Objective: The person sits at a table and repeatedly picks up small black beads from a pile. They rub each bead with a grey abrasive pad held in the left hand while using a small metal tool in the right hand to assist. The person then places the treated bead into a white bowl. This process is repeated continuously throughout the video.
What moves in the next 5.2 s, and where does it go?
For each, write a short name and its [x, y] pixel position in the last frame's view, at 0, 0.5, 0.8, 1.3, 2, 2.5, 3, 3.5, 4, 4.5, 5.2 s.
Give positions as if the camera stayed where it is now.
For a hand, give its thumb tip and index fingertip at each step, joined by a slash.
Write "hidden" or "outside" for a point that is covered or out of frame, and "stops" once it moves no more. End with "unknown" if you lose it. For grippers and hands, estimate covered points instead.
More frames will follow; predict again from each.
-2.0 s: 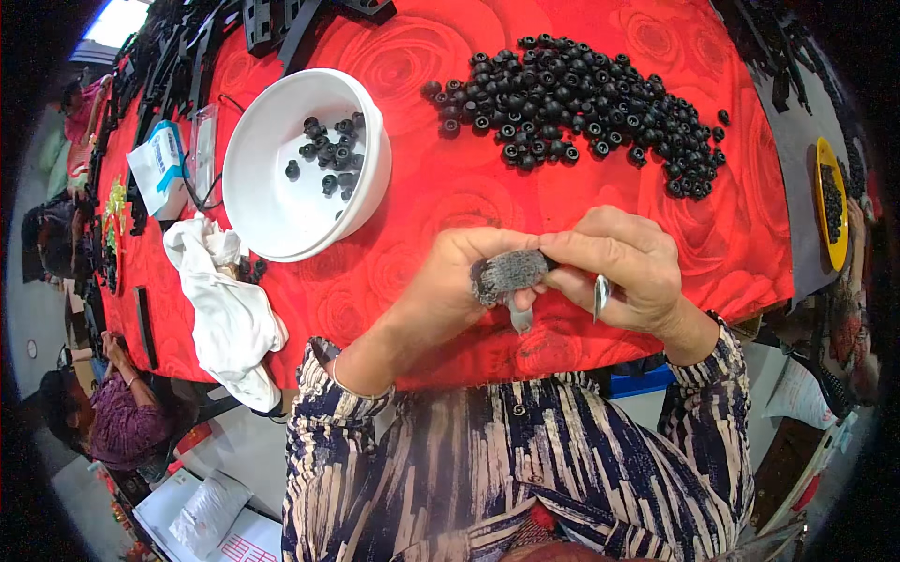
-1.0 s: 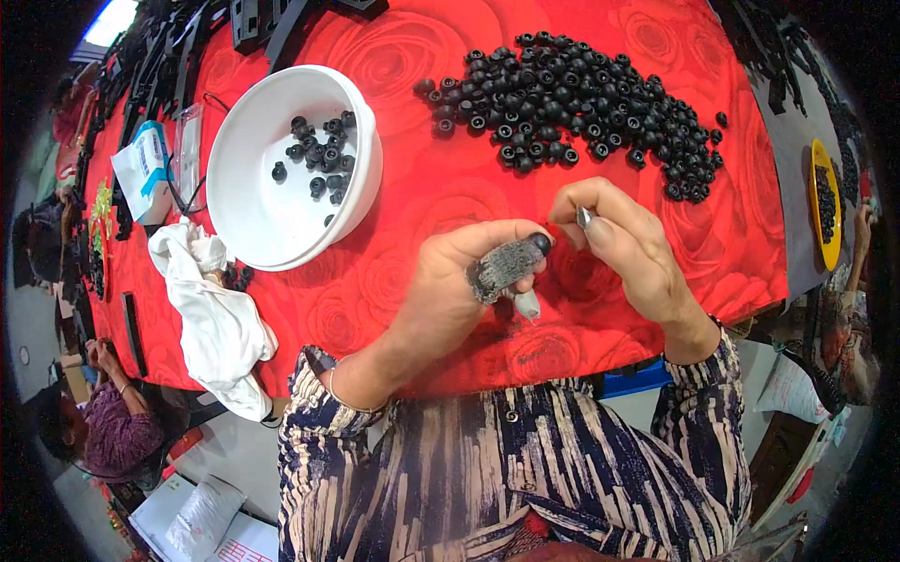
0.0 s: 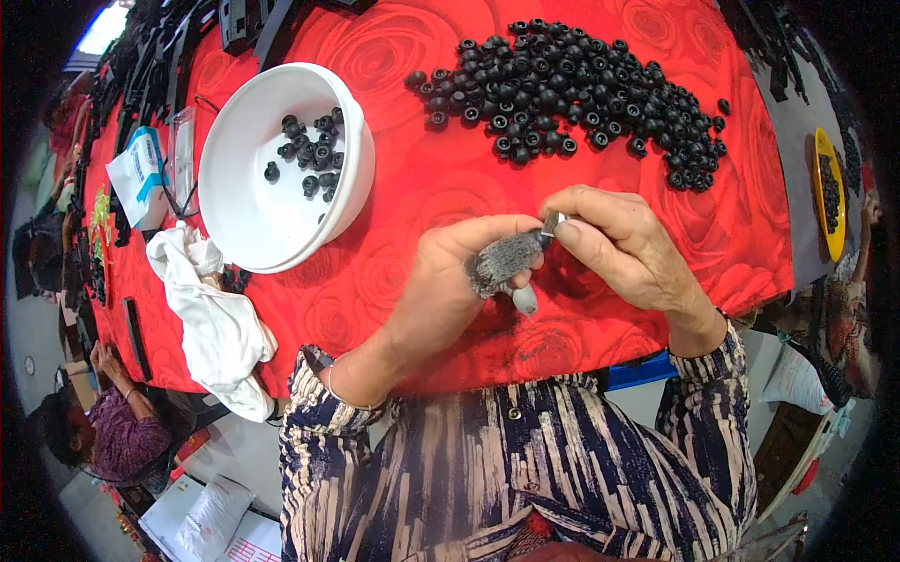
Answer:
small metal blade tool: [553, 222] [553, 221] [552, 222] [552, 227] [566, 233] [580, 299] [585, 239] [594, 294] [597, 295] [595, 311] [555, 218]
black bead: [541, 239] [541, 237] [540, 238] [540, 242] [525, 224] [537, 240] [541, 237] [550, 266] [547, 258] [546, 250] [539, 242]
left hand: [514, 244]/[540, 226] [515, 246]/[541, 228] [521, 245]/[540, 227] [519, 249]/[540, 230] [494, 227]/[523, 214] [519, 243]/[544, 236] [528, 255]/[531, 219] [523, 253]/[545, 262] [531, 266]/[553, 252] [530, 255]/[551, 243] [515, 245]/[538, 225]
right hand: [565, 225]/[552, 225] [561, 226]/[553, 224] [563, 228]/[554, 226] [559, 233]/[553, 227] [566, 256]/[555, 238] [548, 261]/[549, 234] [541, 255]/[552, 229] [551, 286]/[544, 247] [546, 279]/[546, 241] [549, 272]/[562, 248] [564, 223]/[558, 218]

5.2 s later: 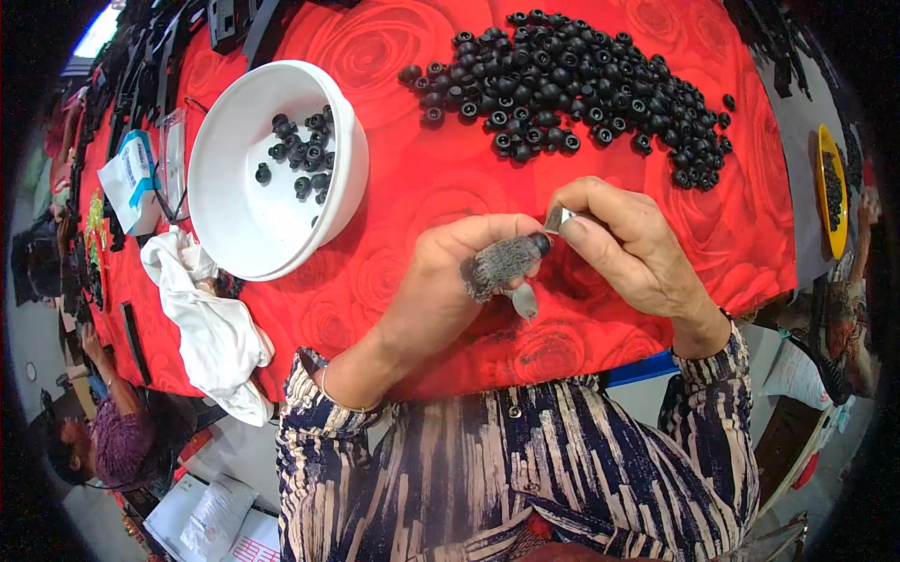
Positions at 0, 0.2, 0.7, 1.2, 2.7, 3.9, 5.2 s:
small metal blade tool: [558, 219] [556, 224] [556, 224] [555, 235] [591, 318] [599, 226] [590, 278]
black bead: [541, 243] [543, 242] [542, 241] [542, 250] [545, 255] [552, 259] hidden
left hand: [517, 247]/[540, 226] [516, 248]/[542, 225] [513, 244]/[541, 225] [523, 253]/[547, 243] [520, 248]/[554, 256] [527, 252]/[548, 247] [520, 245]/[531, 232]
right hand: [568, 225]/[561, 218] [568, 230]/[562, 224] [565, 231]/[560, 225] [562, 242]/[559, 232] [564, 281]/[561, 250] [570, 198]/[584, 180] [553, 240]/[563, 217]

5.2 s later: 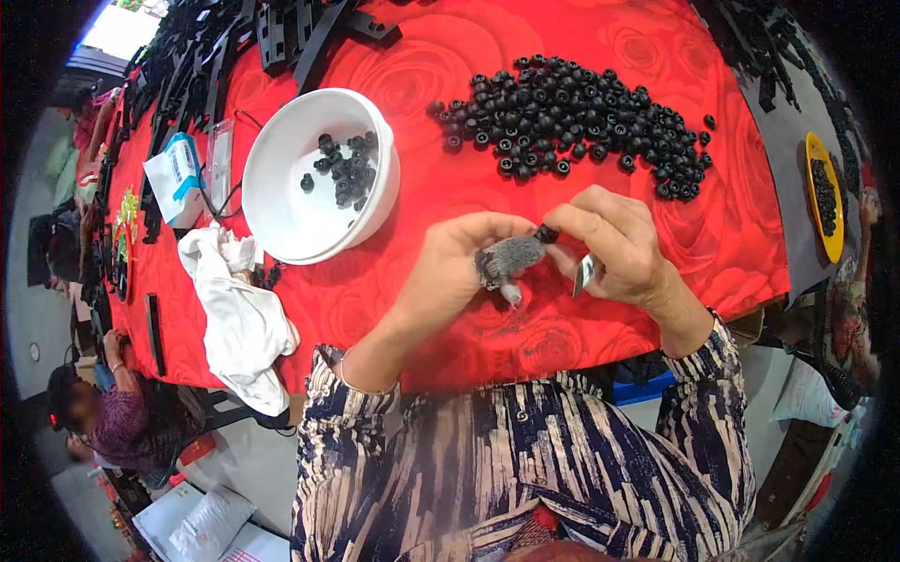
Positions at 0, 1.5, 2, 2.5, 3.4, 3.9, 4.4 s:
small metal blade tool: [584, 274] [568, 225] [555, 229] [555, 233] [577, 242] [584, 293] [585, 300]
black bead: [547, 233] [538, 243] [542, 244] [542, 245] [524, 228] [544, 251] [540, 238]
left hand: [524, 248]/[534, 238] [526, 253]/[544, 240] [528, 254]/[545, 237] [528, 252]/[546, 238] [494, 227]/[523, 222] [530, 256]/[555, 253] [532, 257]/[550, 236]
right hand: [553, 245]/[558, 221] [572, 238]/[564, 219] [565, 240]/[559, 227] [564, 245]/[559, 229] [568, 267]/[561, 240] [549, 269]/[550, 237] [552, 267]/[558, 245]

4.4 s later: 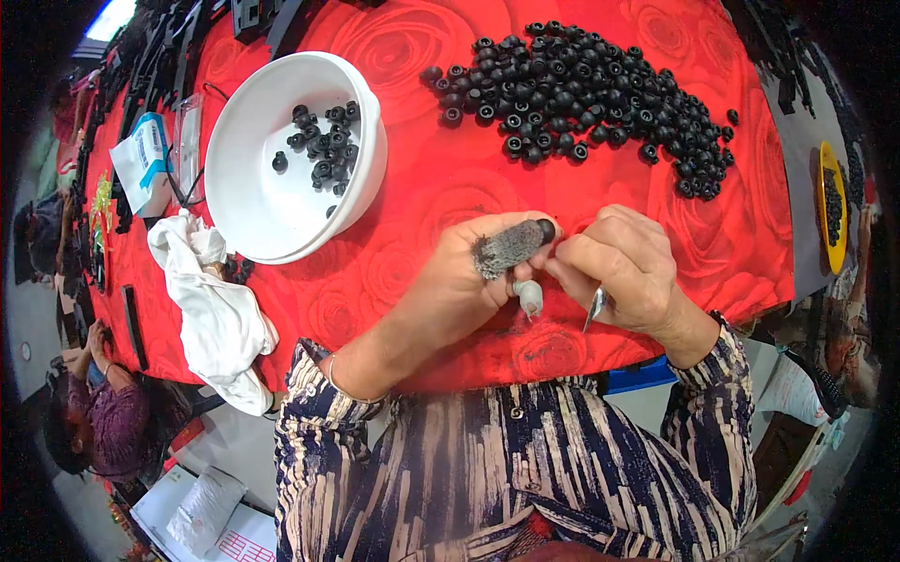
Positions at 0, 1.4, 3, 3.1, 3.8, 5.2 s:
small metal blade tool: [595, 306] [565, 226] [623, 285] [621, 284] [583, 223] [582, 208]
left hand: [534, 251]/[555, 228] [532, 251]/[555, 229] [532, 259]/[540, 221] [522, 252]/[526, 210] [442, 197]/[446, 165] [509, 174]/[503, 156]
right hand: [557, 265]/[568, 243] [573, 232]/[569, 222] [576, 239]/[589, 234] [575, 238]/[588, 232] [564, 198]/[581, 191] [561, 187]/[573, 176]

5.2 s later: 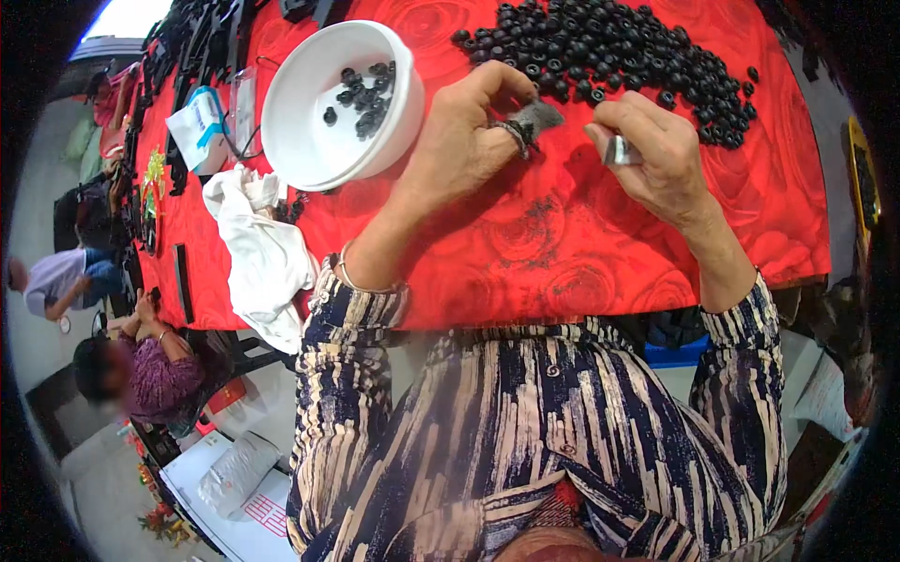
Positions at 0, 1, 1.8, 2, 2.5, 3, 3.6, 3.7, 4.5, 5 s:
small metal blade tool: [619, 150] [658, 175] [642, 228] [636, 243] [628, 238] [611, 148] [600, 152] [601, 152] [600, 161] [614, 150]
black bead: hidden [582, 145] [596, 183] [593, 176] [572, 142] [585, 162] [588, 163] [589, 164] [589, 173] [575, 146]
left hand: [546, 117]/[540, 101] [551, 133]/[578, 133] [570, 170]/[599, 179] [575, 177]/[600, 176] [553, 152]/[574, 133] [567, 166]/[589, 153] [565, 163]/[593, 152] [565, 164]/[593, 154] [570, 171]/[594, 163] [546, 148]/[575, 139]
right hand: [597, 131]/[607, 118] [610, 167]/[607, 124] [598, 199]/[598, 158] [599, 201]/[599, 157] [595, 211]/[597, 184] [620, 150]/[607, 147] [612, 156]/[603, 150] [612, 157]/[603, 151] [609, 165]/[602, 159] [612, 157]/[604, 148]

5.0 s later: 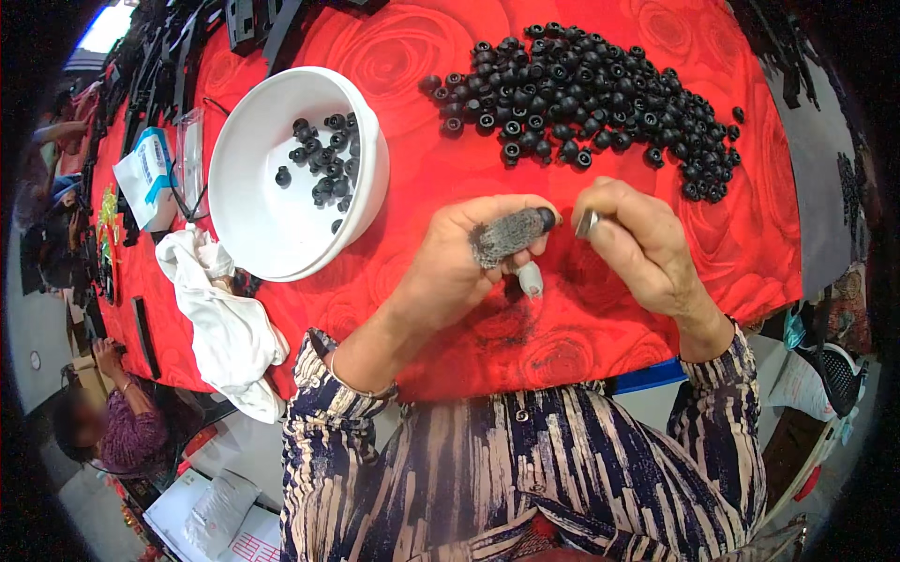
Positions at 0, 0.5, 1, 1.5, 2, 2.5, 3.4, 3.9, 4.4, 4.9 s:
small metal blade tool: [586, 223] [572, 214] [568, 220] [602, 225] [599, 298] [618, 231] [609, 297] [602, 304] [599, 211] [573, 219]
black bead: [546, 218] [559, 231] [556, 233] [548, 227] [560, 240] [557, 224] [569, 272] [560, 244] [557, 234] [561, 237]
left hand: [517, 224]/[545, 207] [537, 241]/[560, 216] [533, 242]/[557, 219] [528, 234]/[548, 207] [533, 237]/[558, 236] [545, 246]/[554, 212] [549, 258]/[566, 260] [544, 274]/[566, 242] [538, 264]/[563, 221] [539, 240]/[564, 221]
right hand: [585, 232]/[576, 220] [582, 221]/[574, 212] [580, 227]/[573, 218] [574, 258]/[578, 214] [566, 268]/[574, 236] [572, 238]/[575, 223] [564, 297]/[562, 254] [567, 268]/[571, 238] [596, 230]/[590, 211] [584, 224]/[580, 217]

